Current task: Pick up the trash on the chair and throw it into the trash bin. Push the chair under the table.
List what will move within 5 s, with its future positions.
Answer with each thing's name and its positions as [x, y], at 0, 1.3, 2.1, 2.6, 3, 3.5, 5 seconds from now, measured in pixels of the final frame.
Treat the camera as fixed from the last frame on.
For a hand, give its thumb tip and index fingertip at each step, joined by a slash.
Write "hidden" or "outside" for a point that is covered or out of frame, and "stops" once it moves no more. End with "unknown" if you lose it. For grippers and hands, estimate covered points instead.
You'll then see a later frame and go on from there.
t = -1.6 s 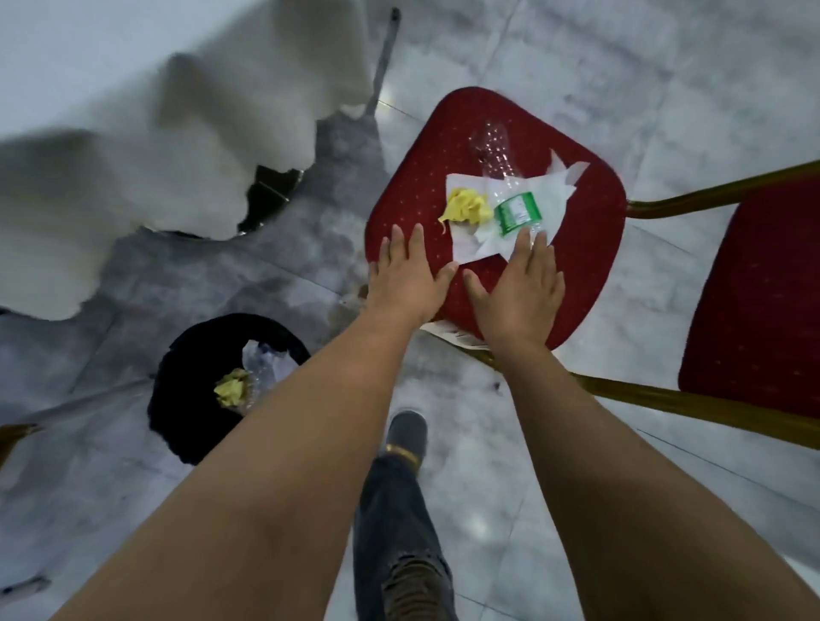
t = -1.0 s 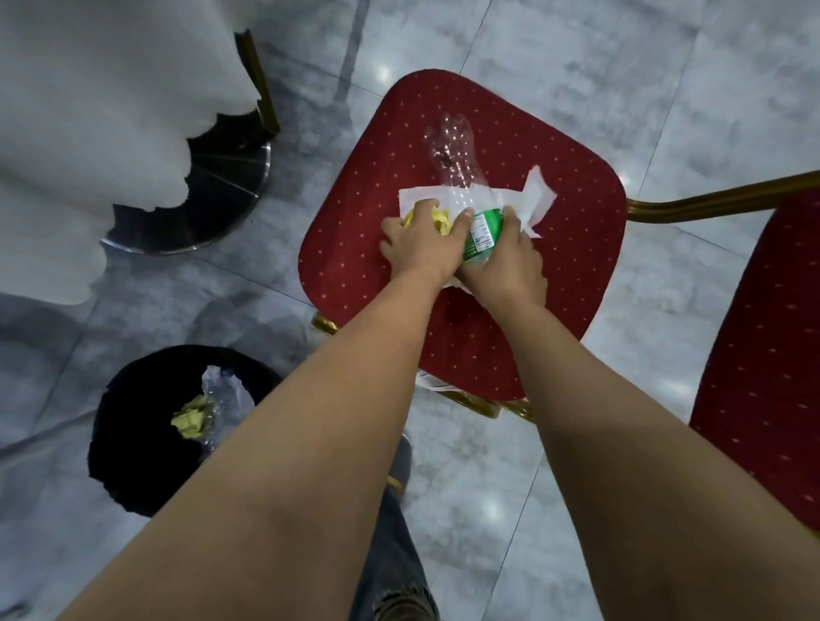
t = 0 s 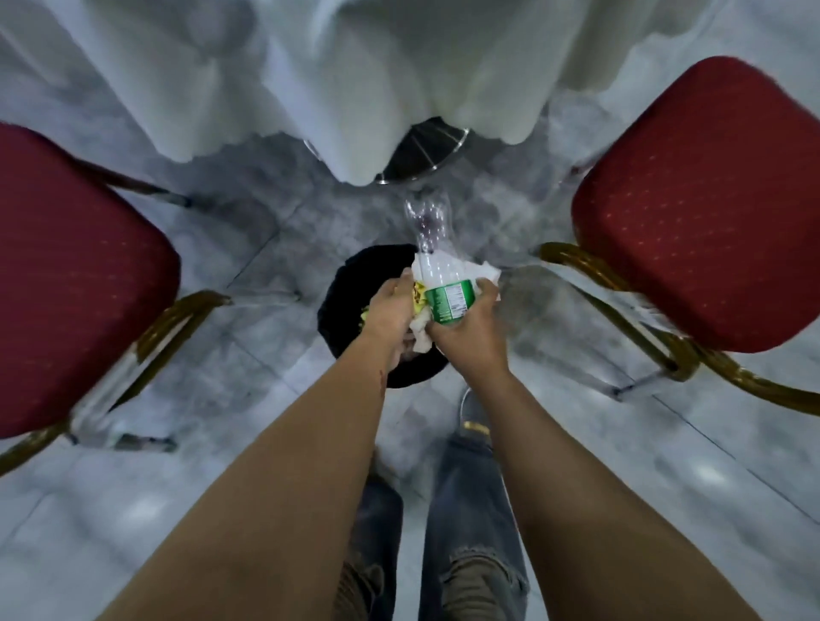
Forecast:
trash bundle of plastic bottle, white tissue and yellow paper: [439, 284] [397, 331] stops
red padded chair with gold frame: [64, 275] [64, 275] [64, 275] [64, 275] [64, 275] [2, 283] outside
left hand: [409, 269]/[422, 285] [250, 404]/[229, 358] unknown
right hand: [423, 323]/[474, 281] [328, 403]/[361, 342] outside unknown

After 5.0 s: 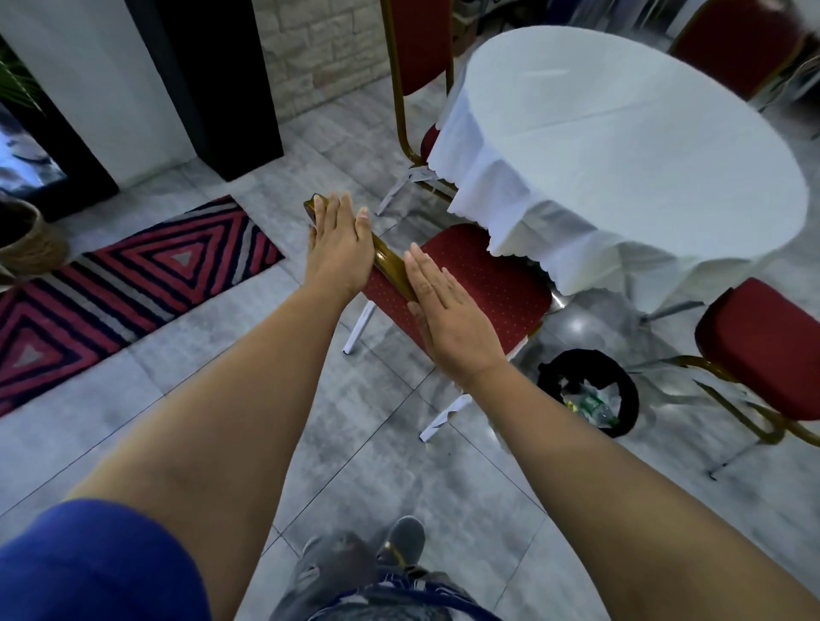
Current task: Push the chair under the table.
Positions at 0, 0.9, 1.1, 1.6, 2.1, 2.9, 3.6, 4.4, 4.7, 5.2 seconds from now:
red padded chair with gold frame: [769, 346] [769, 346] [769, 346] [769, 346] [769, 346] [769, 346] [769, 346] [764, 343] [759, 340] [722, 311]
red padded chair with gold frame: [484, 289] [467, 268] [468, 270] [469, 260] [471, 288] stops
left hand: [361, 211]/[341, 194] [441, 150]/[421, 140] [447, 148]/[427, 137] [496, 160]/[480, 132] [739, 296]/[730, 265] outside outside outside outside outside
right hand: [413, 300]/[414, 255] [486, 221]/[487, 185] [495, 216]/[496, 179] [537, 238]/[551, 201] [769, 370]/[799, 349] outside outside outside outside outside

